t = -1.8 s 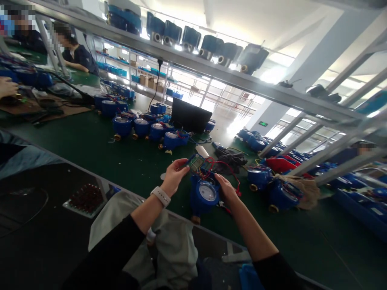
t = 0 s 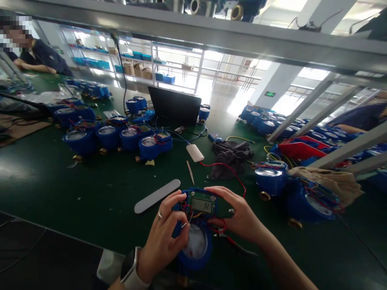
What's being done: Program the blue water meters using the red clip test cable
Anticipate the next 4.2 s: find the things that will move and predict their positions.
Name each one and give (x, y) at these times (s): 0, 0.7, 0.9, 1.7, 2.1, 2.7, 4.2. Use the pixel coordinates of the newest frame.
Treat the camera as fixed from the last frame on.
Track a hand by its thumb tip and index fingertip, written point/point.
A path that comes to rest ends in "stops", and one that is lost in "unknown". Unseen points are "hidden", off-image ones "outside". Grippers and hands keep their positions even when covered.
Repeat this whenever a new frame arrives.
red clip test cable: (233, 170) (233, 170) (233, 170) (233, 170) (236, 174) (231, 170) (231, 158)
left hand: (180, 219)/(186, 225) (164, 224)/(169, 229) (166, 206)/(170, 195) (195, 218)/(198, 191) (193, 218)/(194, 193) (196, 219)/(195, 192) (199, 220)/(198, 194)
right hand: (206, 222)/(204, 191) (211, 222)/(209, 192) (210, 220)/(207, 193) (248, 222)/(247, 223) (236, 209)/(235, 208) (229, 208)/(229, 197) (221, 210)/(215, 211)

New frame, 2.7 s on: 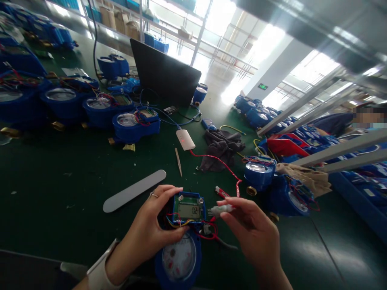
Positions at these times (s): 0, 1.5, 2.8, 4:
red clip test cable: (226, 165) (223, 151) (222, 148) (221, 148)
right hand: (222, 213)/(224, 201) (212, 215)/(207, 217) stops

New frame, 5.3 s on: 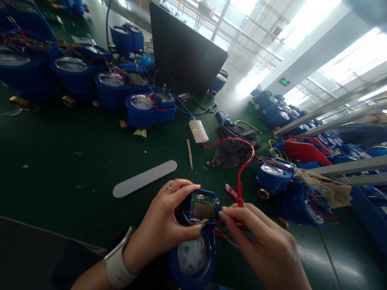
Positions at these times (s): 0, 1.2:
red clip test cable: (250, 146) (256, 154)

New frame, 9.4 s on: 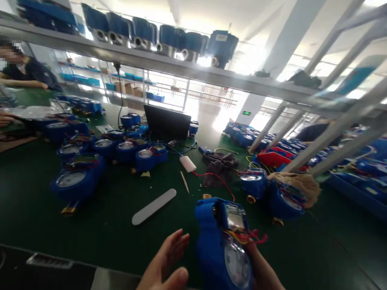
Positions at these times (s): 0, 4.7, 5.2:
blue water meter with wired display: (225, 242) (175, 216) (175, 216)

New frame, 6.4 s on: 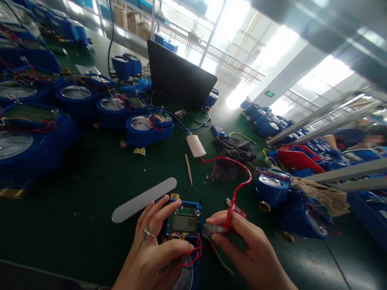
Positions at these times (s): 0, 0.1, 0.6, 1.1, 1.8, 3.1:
red clip test cable: (245, 168) (245, 166) (244, 163) (242, 160) (240, 158) (238, 158)
left hand: (170, 242)/(190, 252) (170, 243)/(191, 253) (173, 242)/(193, 254) (180, 244)/(196, 257) (180, 246)/(195, 256) (184, 244)/(195, 255)
right hand: (214, 231)/(210, 225) (212, 232)/(208, 226) (212, 233)/(206, 228) (212, 233)/(208, 228) (209, 233)/(205, 231) (209, 232)/(205, 233)

